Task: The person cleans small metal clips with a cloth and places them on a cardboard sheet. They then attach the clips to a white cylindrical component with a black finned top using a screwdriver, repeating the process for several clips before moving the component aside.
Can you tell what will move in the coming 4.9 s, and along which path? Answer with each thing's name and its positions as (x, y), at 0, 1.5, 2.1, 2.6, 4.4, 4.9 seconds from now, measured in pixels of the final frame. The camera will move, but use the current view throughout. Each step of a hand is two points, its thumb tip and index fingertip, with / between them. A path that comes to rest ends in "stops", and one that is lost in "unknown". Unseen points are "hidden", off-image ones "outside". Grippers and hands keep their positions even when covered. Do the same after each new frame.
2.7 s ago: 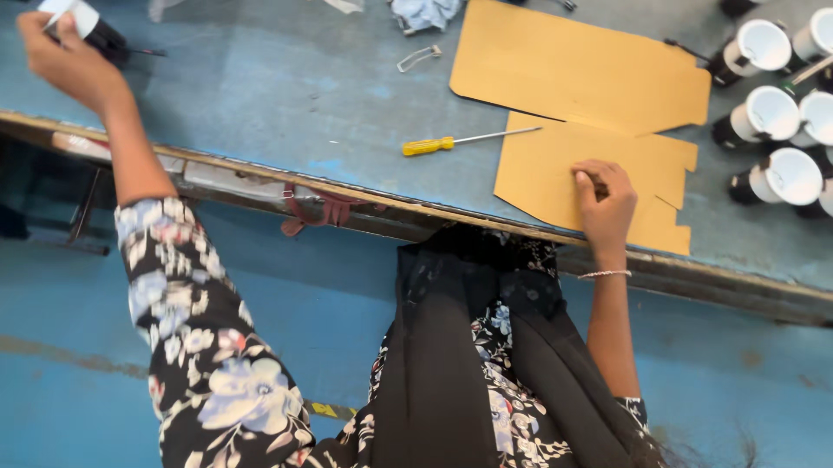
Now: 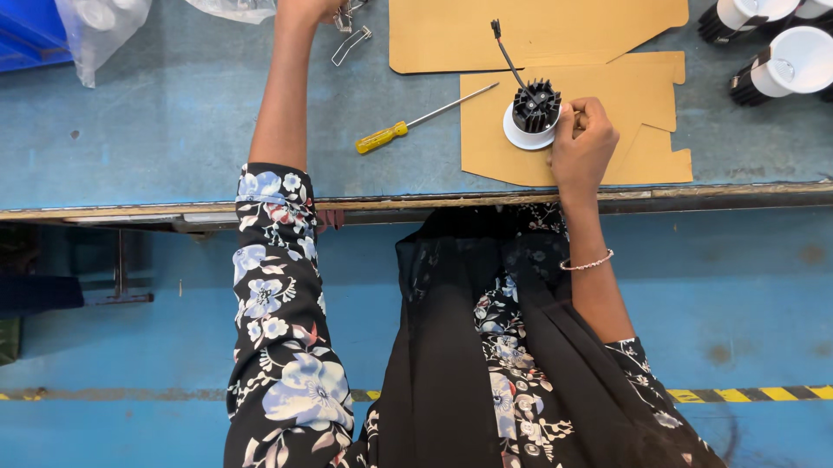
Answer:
light blue cloth: hidden outside (444, 117) (507, 99) hidden outside
metal spring clip: hidden (374, 80) (406, 144) (438, 170) (356, 112) (343, 99)
metal spring clip: hidden (388, 58) (427, 98) (468, 141) hidden hidden
left hand: (339, 4)/(335, 12) (378, 84)/(374, 69) (425, 141)/(413, 123) (437, 174)/(418, 156) (343, 101)/(344, 91) (337, 105)/(337, 96)
right hand: (564, 101)/(562, 117) outside (429, 120)/(435, 120) (524, 58)/(521, 73) unknown

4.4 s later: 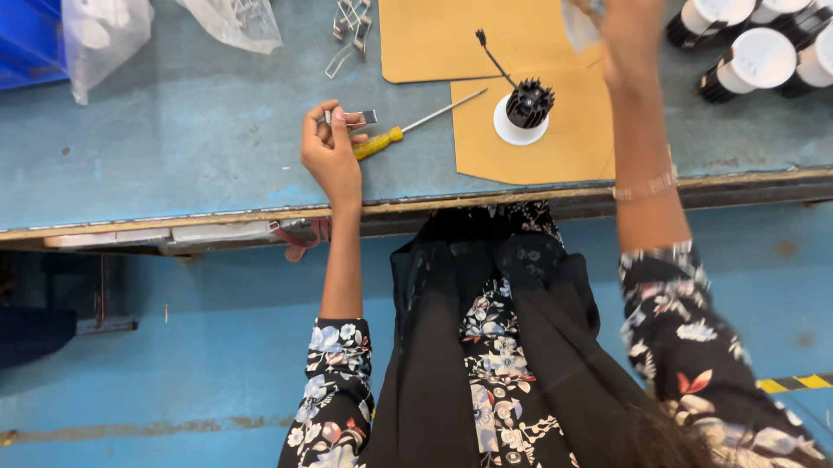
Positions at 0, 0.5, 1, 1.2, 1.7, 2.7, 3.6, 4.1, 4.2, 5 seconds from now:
light blue cloth: hidden outside outside (386, 69) (398, 114) (716, 177) (652, 167) (518, 168) (504, 166) (534, 183)
metal spring clip: (351, 121) (334, 108) (339, 109) (342, 114) (375, 123) (538, 55) stops
metal spring clip: hidden hidden hidden hidden hidden hidden outside (479, 112) (490, 114) (518, 180)
left hand: (337, 112)/(338, 103) (331, 116)/(331, 108) (338, 112)/(337, 106) (340, 113)/(340, 108) (374, 103)/(372, 103) outside outside (469, 94)/(475, 76) (483, 113)/(490, 95) (495, 173)/(486, 163)

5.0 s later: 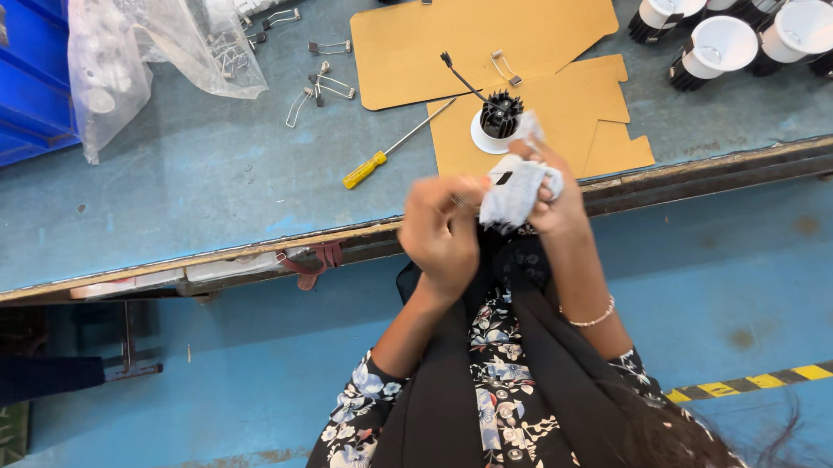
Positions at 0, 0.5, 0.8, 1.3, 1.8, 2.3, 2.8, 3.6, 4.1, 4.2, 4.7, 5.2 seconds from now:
light blue cloth: (518, 189) (496, 188) (488, 195) (481, 200) (610, 152) (671, 137) (686, 134) (562, 145) (471, 209) (471, 213) (511, 201) (511, 204)
metal spring clip: (484, 187) (458, 185) (458, 186) (418, 157) (423, 158) (399, 90) (490, 60) stops
metal spring clip: (331, 47) (331, 47) (331, 47) (331, 47) (331, 47) (331, 47) (355, 61) (395, 85) (441, 162) (443, 174) (503, 193) (492, 201)
left hand: (472, 183)/(462, 175) (461, 182)/(450, 172) (459, 183)/(447, 173) (398, 155)/(389, 145) (402, 158)/(399, 142) (395, 66)/(391, 60) (360, 17)/(356, 3) (373, 75)/(384, 57) (421, 161)/(429, 148) (424, 164)/(431, 154) (483, 192)/(482, 212) (480, 196)/(484, 214)
right hand: (530, 127)/(534, 158) (482, 177)/(477, 171) (479, 178)/(476, 195) (487, 185)/(474, 193) (601, 144)/(621, 112) (666, 133)/(685, 106) (701, 123)/(709, 92) (572, 157)/(564, 112) (463, 200)/(459, 186) (465, 210)/(461, 202) (508, 177)/(497, 184) (518, 205)/(500, 177)

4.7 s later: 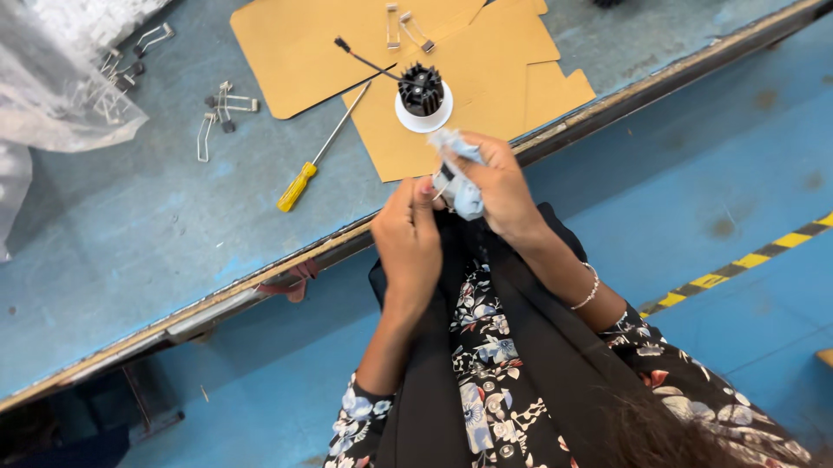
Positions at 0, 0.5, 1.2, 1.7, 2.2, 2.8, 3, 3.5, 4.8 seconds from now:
light blue cloth: (459, 175) (457, 184) (600, 79) (594, 76) (557, 91) (522, 108) (523, 108) (466, 137) (410, 158)
metal spring clip: (440, 182) (428, 197) (320, 54) (385, 28) stops
pair of metal spring clips: (232, 103) (232, 103) (232, 103) (227, 92) (222, 81) (273, 111) (292, 110) (320, 114) (376, 180)
left hand: (424, 179)/(432, 198) (422, 186)/(433, 200) (312, 39)/(316, 55) (254, 80)/(250, 58) (220, 75)/(219, 67) (256, 89)/(263, 88) (265, 99)/(275, 88) (299, 111)/(310, 101) (351, 166)/(359, 172)
right hand: (450, 152)/(441, 162) (464, 184)/(437, 159) (601, 51)/(593, 62) (594, 43)/(590, 64) (555, 63)/(551, 73) (514, 86)/(512, 92) (516, 85)/(521, 99) (459, 125)/(453, 120) (427, 166)/(407, 136)

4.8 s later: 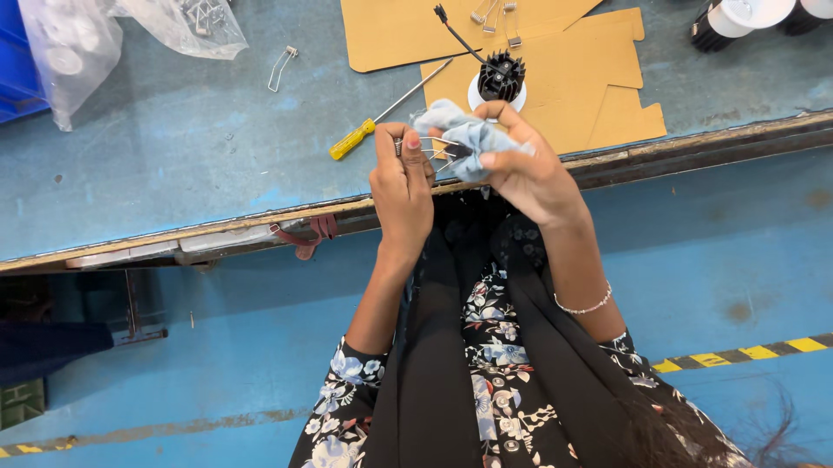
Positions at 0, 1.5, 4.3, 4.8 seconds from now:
light blue cloth: (471, 140) (464, 190) (570, 68) (571, 68)
pair of metal spring clips: (436, 149) (410, 155) outside outside
left hand: (412, 132)/(416, 142) (388, 129)/(400, 147) outside unknown
right hand: (486, 152)/(475, 119) (448, 166)/(461, 191) (581, 34)/(573, 66) (583, 33)/(573, 66)

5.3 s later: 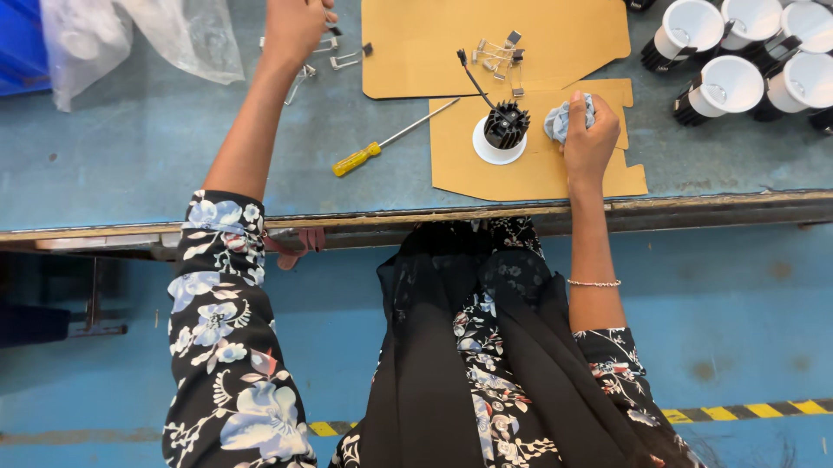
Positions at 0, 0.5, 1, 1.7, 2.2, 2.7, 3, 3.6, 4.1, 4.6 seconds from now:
light blue cloth: (566, 120) (496, 154) (511, 194) (498, 166) (590, 133) (586, 118) (585, 117) (593, 122) (539, 165) (502, 202)
metal spring clip: hidden (446, 142) (471, 191) (493, 219) (440, 135) (493, 67) stops
metal spring clip: (350, 56) (350, 56) (350, 56) (350, 56) (350, 56) (350, 56) (350, 56) (355, 67) (429, 165) (454, 216)
left hand: outside (420, 126)/(435, 116) (480, 185)/(479, 175) (488, 214)/(488, 223) (425, 143)/(429, 159) (446, 37)/(437, 12) (358, 55)/(334, 27) (349, 59)/(338, 64) (422, 163)/(411, 171) (478, 196)/(473, 211)
right hand: (578, 91)/(568, 117) (539, 153)/(512, 119) (499, 176)/(496, 181) (535, 189)/(510, 173) (615, 124)/(591, 141) (602, 107)/(587, 117) (601, 108)/(586, 119) (608, 111)/(591, 121) (574, 160)/(534, 148) (505, 191)/(494, 201)

